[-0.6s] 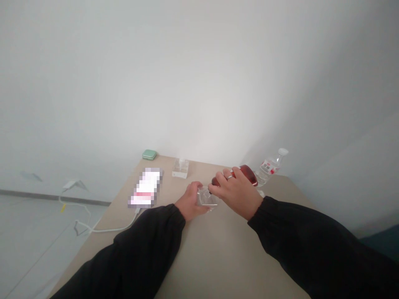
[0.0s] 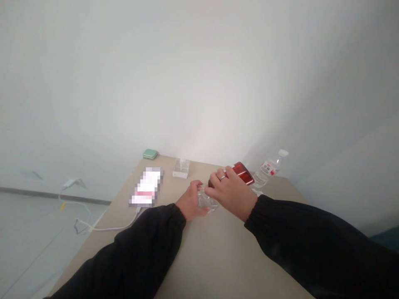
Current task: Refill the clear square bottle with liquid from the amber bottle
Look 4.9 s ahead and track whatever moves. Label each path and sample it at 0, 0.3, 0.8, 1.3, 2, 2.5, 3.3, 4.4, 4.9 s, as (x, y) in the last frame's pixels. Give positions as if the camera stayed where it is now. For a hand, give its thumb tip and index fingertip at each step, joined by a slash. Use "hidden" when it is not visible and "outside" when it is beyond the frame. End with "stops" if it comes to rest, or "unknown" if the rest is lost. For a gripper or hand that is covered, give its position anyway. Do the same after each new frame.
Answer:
amber bottle: (233, 178) (232, 177) (231, 177) (231, 176) (233, 178) (233, 181) (220, 170) stops
right hand: (212, 189)/(210, 187) (211, 189)/(209, 186) (210, 190)/(210, 187) (210, 191)/(209, 187) (214, 188)/(211, 188) (224, 182)/(229, 164) (216, 172)/(229, 158) (229, 189)/(230, 193) (249, 187)/(247, 186)

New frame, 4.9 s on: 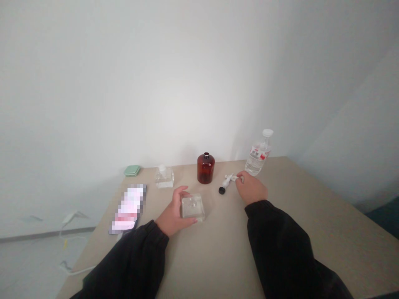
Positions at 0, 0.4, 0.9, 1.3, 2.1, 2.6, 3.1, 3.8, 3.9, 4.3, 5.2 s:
crumpled white tissue: (253, 185) (252, 181) (240, 181) (201, 208) (196, 205) (197, 200) (192, 200) (215, 198) (215, 196) (218, 188) (218, 188)
right hand: (239, 179)/(238, 178) (249, 185)/(250, 180) (239, 178)/(235, 174) (189, 212)/(179, 205) (194, 205)/(194, 203) (200, 199)/(193, 199) (195, 197)/(188, 198) (219, 185)/(213, 176) (216, 187)/(208, 179) (195, 203)/(187, 196) (194, 203)/(192, 198)

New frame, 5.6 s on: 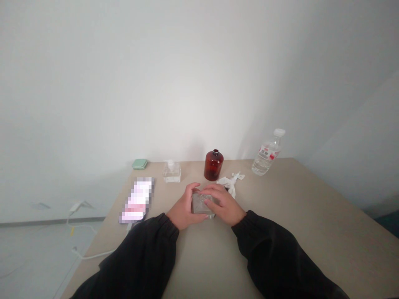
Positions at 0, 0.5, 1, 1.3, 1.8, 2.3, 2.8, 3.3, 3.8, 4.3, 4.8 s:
left hand: (207, 217)/(198, 185) (207, 217)/(200, 186) (207, 217)/(200, 186) (208, 216)/(204, 190) stops

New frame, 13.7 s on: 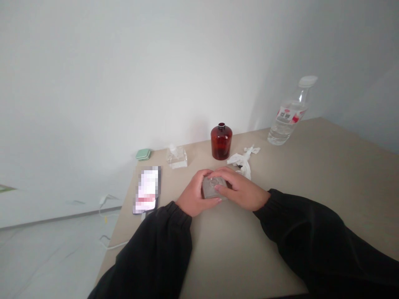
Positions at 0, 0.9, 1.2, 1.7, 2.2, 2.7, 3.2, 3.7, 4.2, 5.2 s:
crumpled white tissue: (242, 163) (242, 163) (242, 163) (242, 163) (242, 163) (240, 171) (243, 173) (241, 173) (214, 171) (225, 177)
right hand: (215, 187)/(209, 179) (215, 188)/(207, 180) (213, 188)/(207, 179) (213, 187)/(209, 177) (248, 155)/(248, 159) (245, 157)/(246, 159) (240, 164)/(245, 169) (241, 170)/(243, 171) (221, 178)/(214, 176) (227, 176)/(237, 187)

